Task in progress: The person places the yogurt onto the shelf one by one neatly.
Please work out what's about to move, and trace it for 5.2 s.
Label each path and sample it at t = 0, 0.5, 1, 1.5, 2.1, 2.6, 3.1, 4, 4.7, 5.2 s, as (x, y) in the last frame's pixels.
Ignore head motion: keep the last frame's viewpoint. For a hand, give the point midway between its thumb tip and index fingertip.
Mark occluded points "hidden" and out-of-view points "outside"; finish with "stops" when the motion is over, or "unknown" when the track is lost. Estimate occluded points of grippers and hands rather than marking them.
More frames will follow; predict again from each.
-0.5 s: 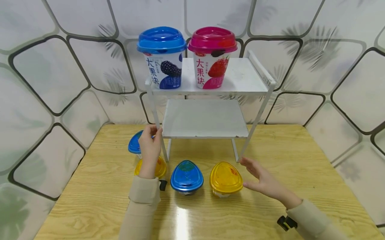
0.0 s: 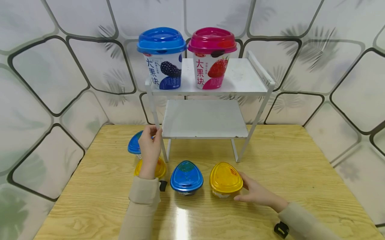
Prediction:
yogurt cup with yellow lid: (226, 180) (226, 180) (225, 181) (223, 181) (224, 180) (232, 166) (248, 149) (265, 119) (279, 71) (273, 51)
right hand: (232, 183) (225, 188) (222, 184) (220, 183) (221, 183) (229, 172) (243, 156) (257, 126) (268, 82) (263, 61)

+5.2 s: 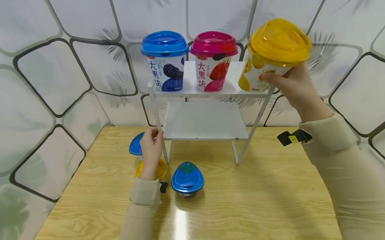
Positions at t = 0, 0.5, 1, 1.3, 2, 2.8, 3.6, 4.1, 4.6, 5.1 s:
yogurt cup with yellow lid: (273, 55) (264, 59) (264, 61) (263, 61) stops
right hand: (263, 64) (255, 65) (256, 65) (256, 65) (256, 64) (276, 83) (256, 122) (254, 124) stops

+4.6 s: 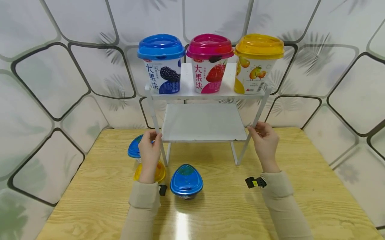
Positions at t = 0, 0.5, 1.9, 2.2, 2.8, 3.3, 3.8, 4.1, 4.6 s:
yogurt cup with blue lid: (186, 182) (186, 182) (186, 182) (186, 182) (191, 183) (192, 181) (196, 184) (199, 186) (201, 188)
left hand: (160, 133) (159, 133) (185, 169) (184, 175) (190, 181) (188, 178) (196, 183) (200, 187) (202, 187)

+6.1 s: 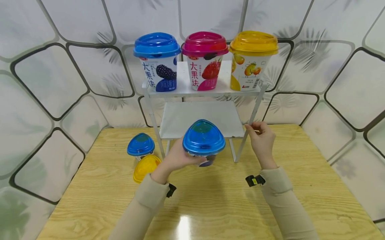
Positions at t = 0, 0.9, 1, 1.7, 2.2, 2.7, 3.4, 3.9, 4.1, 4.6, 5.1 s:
yogurt cup with blue lid: (204, 143) (203, 118) (204, 119) (203, 118) (210, 117) (222, 117) (231, 118) (233, 117) stops
left hand: (205, 145) (201, 117) (201, 117) (199, 119) (205, 120) (216, 120) (225, 120) (226, 120) (227, 119) stops
right hand: (248, 126) (248, 126) (248, 126) (248, 126) (247, 127) (248, 127) (256, 104) stops

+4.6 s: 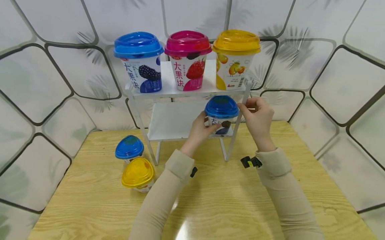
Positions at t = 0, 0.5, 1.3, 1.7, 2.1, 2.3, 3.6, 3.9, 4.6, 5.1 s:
left hand: (216, 117) (217, 117) (217, 118) (212, 119) (202, 130) (196, 136) (128, 168) (129, 175) (134, 174) (135, 172)

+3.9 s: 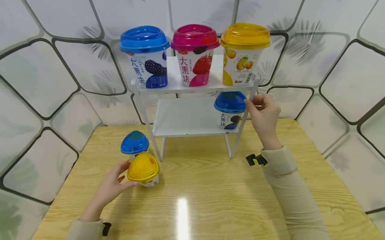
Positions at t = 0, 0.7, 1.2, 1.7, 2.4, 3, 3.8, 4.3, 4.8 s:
yogurt cup with yellow lid: (144, 169) (144, 170) (145, 168) (146, 167) (149, 167) (153, 166) (165, 165) (182, 140) (191, 117)
left hand: (134, 170) (139, 170) (140, 167) (145, 168) (152, 170) (156, 167) (168, 165) (186, 143) (195, 118)

